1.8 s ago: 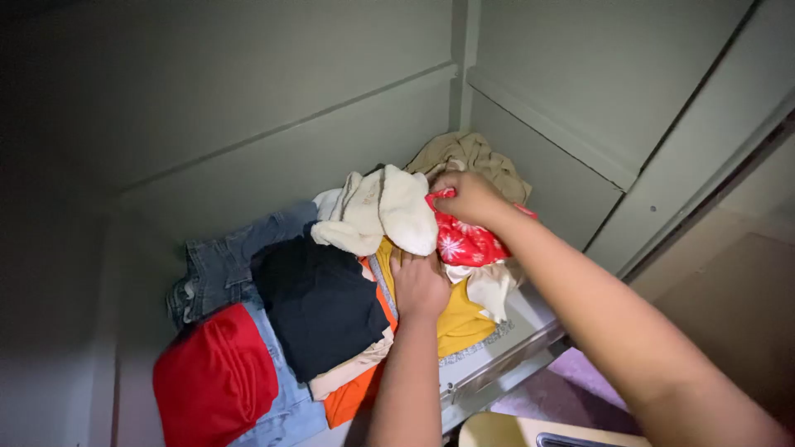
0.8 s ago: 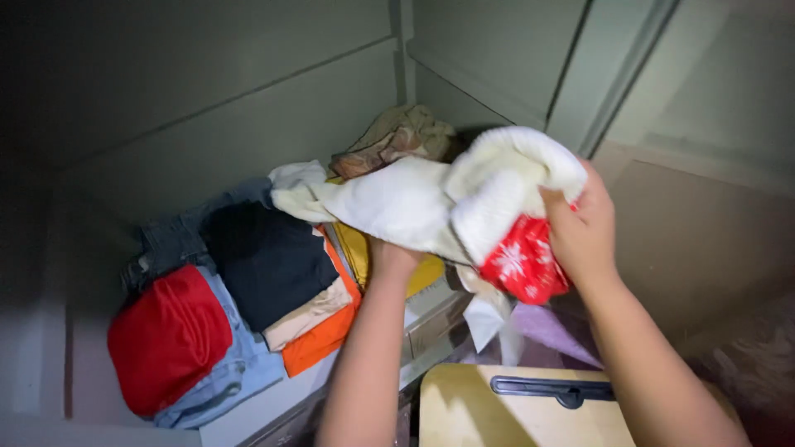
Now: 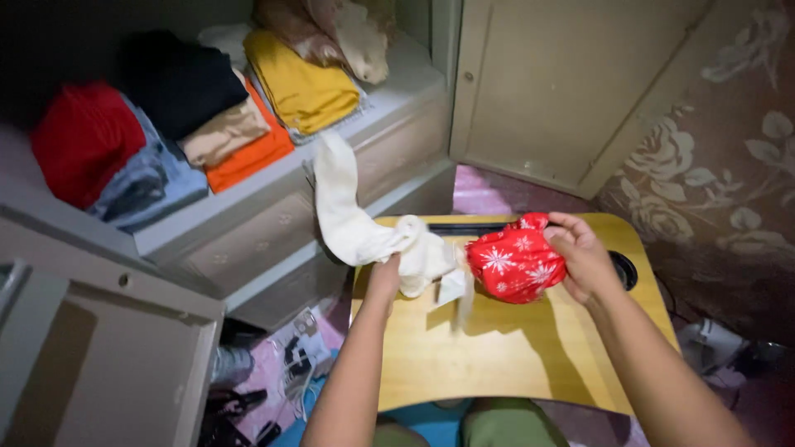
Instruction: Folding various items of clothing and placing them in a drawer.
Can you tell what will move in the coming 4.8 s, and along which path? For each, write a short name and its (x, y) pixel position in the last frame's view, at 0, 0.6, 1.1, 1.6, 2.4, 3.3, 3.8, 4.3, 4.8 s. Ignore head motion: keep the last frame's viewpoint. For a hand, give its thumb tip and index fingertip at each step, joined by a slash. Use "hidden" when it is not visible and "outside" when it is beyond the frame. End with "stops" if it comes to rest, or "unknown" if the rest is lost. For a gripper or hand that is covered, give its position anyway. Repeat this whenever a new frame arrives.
red snowflake dress: (515, 261) (513, 319) (529, 317) (519, 326) (523, 327) (573, 320) (631, 318) (534, 309) (423, 315)
cream white towel: (385, 242) (433, 269) (447, 279) (447, 279) (447, 279) (426, 264) (641, 207) (578, 281) (578, 281)
left hand: (398, 251)/(397, 251) (445, 309)/(421, 296) (481, 315)/(478, 301) (492, 309)/(471, 306) (488, 263)/(487, 257) (448, 297)/(439, 277) (596, 238)/(594, 227) (464, 273)/(506, 281) (383, 288)/(366, 270)
right hand: (551, 238)/(550, 218) (548, 296)/(551, 278) (588, 287)/(589, 253) (574, 319)/(581, 292) (539, 301)/(543, 272) (609, 252)/(597, 248) (659, 302)/(628, 271) (556, 283)/(531, 265) (468, 274)/(476, 254)

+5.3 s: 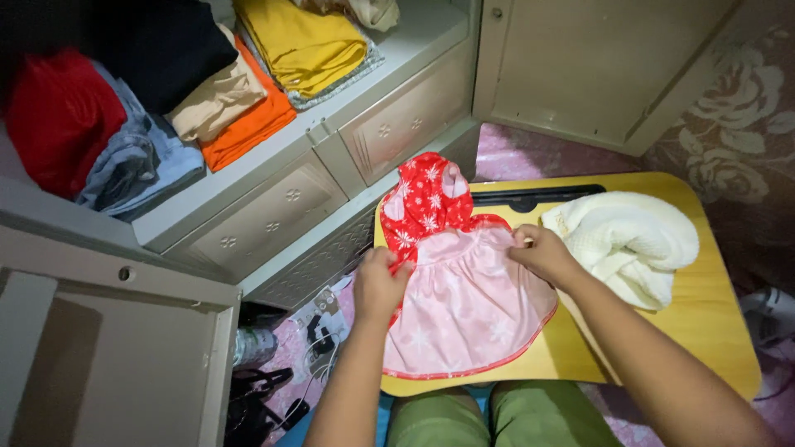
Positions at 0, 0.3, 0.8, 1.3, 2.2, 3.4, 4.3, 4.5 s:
red snowflake dress: (453, 276) (447, 274) (441, 275) (433, 269) (444, 279) (452, 289) (449, 282) (452, 274)
left hand: (398, 260)/(390, 263) (397, 272)/(394, 272) (414, 273)/(410, 256) (471, 297)/(477, 266) (395, 271)/(390, 259) (390, 224)/(386, 218) (401, 233)/(386, 230) (397, 216)/(388, 207)
right hand: (509, 253)/(525, 254) (495, 258)/(497, 246) (495, 268)/(505, 266) (507, 279)/(517, 280) (513, 291)/(499, 279) (477, 220)/(480, 213) (484, 256)/(509, 254) (491, 238)/(506, 239)

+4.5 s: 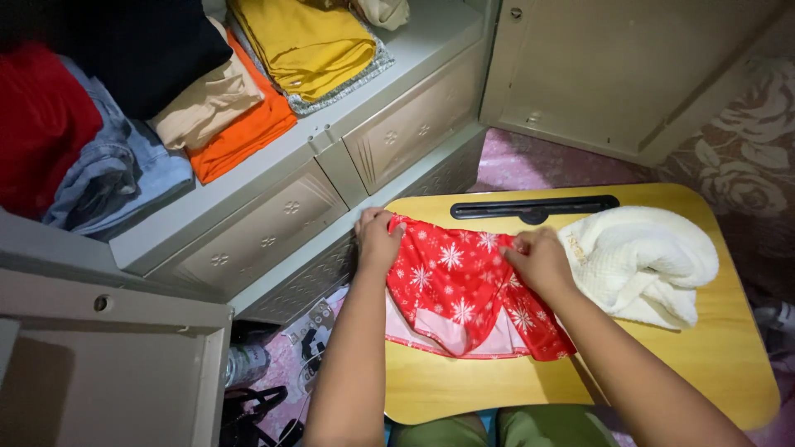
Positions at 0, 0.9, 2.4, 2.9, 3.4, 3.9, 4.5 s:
red snowflake dress: (462, 288) (490, 285) (512, 304) (504, 304) (506, 317) (481, 320) (483, 311)
left hand: (402, 226)/(393, 216) (449, 238)/(442, 226) (500, 266)/(491, 250) (518, 259)/(489, 222) (461, 281)/(458, 268) (427, 284)/(416, 264) (445, 281)/(446, 259)
right hand: (504, 251)/(520, 251) (534, 237)/(536, 239) (535, 237)/(504, 242) (519, 265)/(518, 248) (556, 320)/(539, 317) (535, 286)/(521, 271) (488, 279)/(477, 260)

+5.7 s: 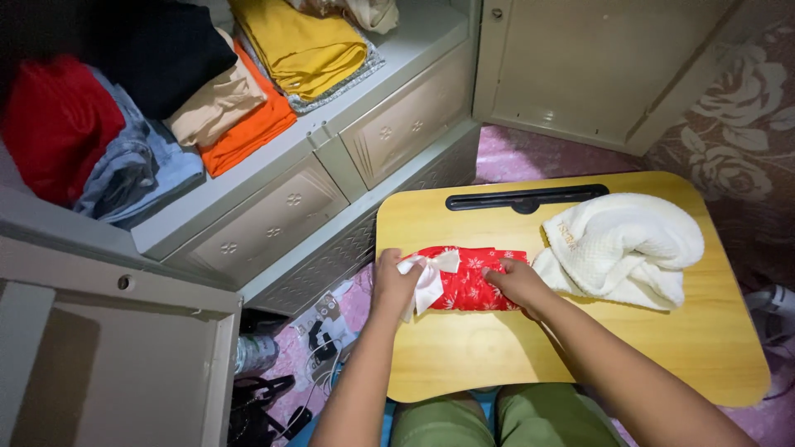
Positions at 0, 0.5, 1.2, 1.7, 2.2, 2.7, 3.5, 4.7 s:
red snowflake dress: (462, 279) (470, 278) (484, 258) (460, 227) (392, 215) (381, 199) (388, 208) (384, 204)
beige wardrobe drawer: (406, 119) (406, 119) (406, 119) (406, 119) (406, 119) (406, 134) (448, 135) (489, 176)
left hand: (423, 265)/(403, 252) (438, 276)/(423, 265) (442, 255)/(443, 253) (448, 239)/(447, 217) (368, 215)/(372, 197) (357, 195)/(366, 179) stops
right hand: (482, 272)/(480, 275) (499, 280)/(518, 270) (505, 261)/(494, 248) (481, 242)/(466, 222) (450, 139)/(441, 156) (451, 142)/(420, 166) (494, 152)/(550, 126) (440, 175)/(447, 188)

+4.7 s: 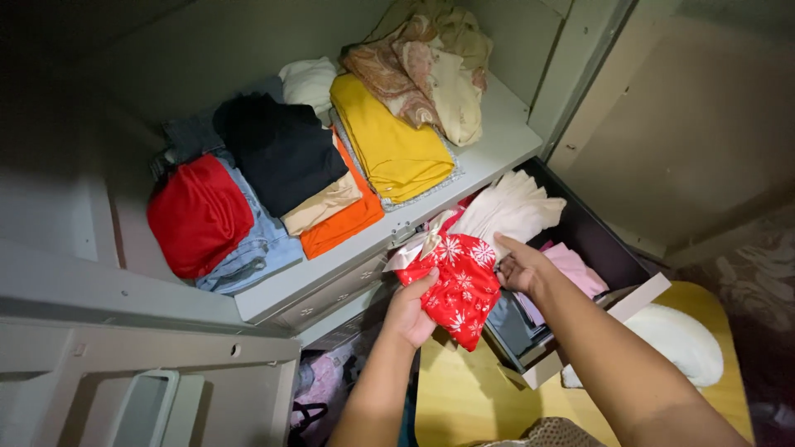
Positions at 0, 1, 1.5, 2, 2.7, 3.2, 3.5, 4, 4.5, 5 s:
red snowflake dress: (455, 283) (457, 264) (511, 281) (501, 264) (463, 289) (463, 284) (461, 289) stops
folded off-white cloth: (509, 214) (712, 307) (670, 364) (676, 294) stops
bundle of red and pink ruffled dresses with bows: hidden (492, 219) (492, 219) (492, 219) (469, 212) (459, 208) (477, 208) (471, 207) (459, 207) (455, 206)
left hand: (435, 273)/(441, 256) (433, 258)/(444, 241) (492, 269)/(496, 254) (486, 255)/(493, 241) (439, 277)/(444, 261) (437, 276)/(440, 258) (436, 277)/(438, 258) stops
right hand: (496, 235)/(499, 247) (717, 313)/(664, 295) (648, 364)/(637, 354) (672, 292)/(734, 262) (478, 229)/(489, 212) (454, 227)/(474, 201) (471, 220)/(472, 212) (474, 238)/(473, 219) (462, 245)/(474, 213) (458, 240)/(458, 193)

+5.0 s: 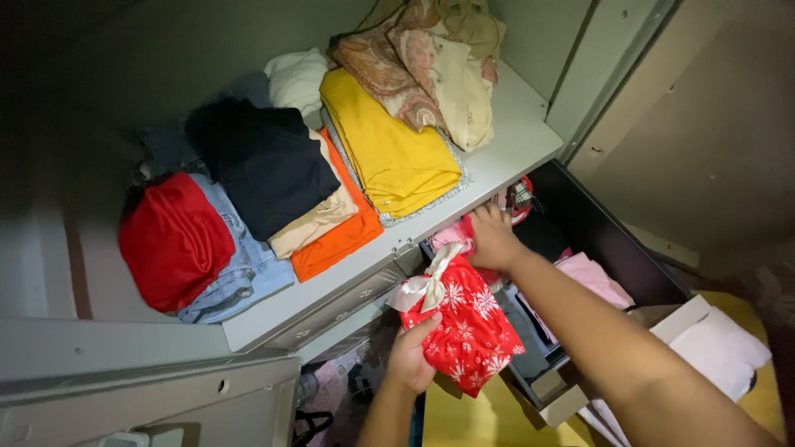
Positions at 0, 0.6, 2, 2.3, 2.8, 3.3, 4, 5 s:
red snowflake dress: (463, 323) (461, 321) (505, 242) (481, 232) (476, 228) (495, 237) (481, 242) hidden
bundle of red and pink ruffled dresses with bows: (457, 236) (439, 238) (725, 291) (720, 291) (700, 309) (704, 310) (608, 302) (487, 250)
left hand: (436, 315)/(440, 291) (436, 313)/(441, 292) (489, 230)/(482, 220) (441, 208)/(438, 207) (500, 232)/(444, 227) (506, 220)/(452, 208) (561, 286)/(534, 246) (482, 262)/(474, 225)
right hand: (463, 257)/(462, 206) (446, 248)/(440, 206) (711, 277)/(717, 260) (703, 287)/(705, 262) (671, 307)/(674, 279) (664, 310)/(670, 290) (551, 286)/(564, 194) (463, 208)/(466, 192)

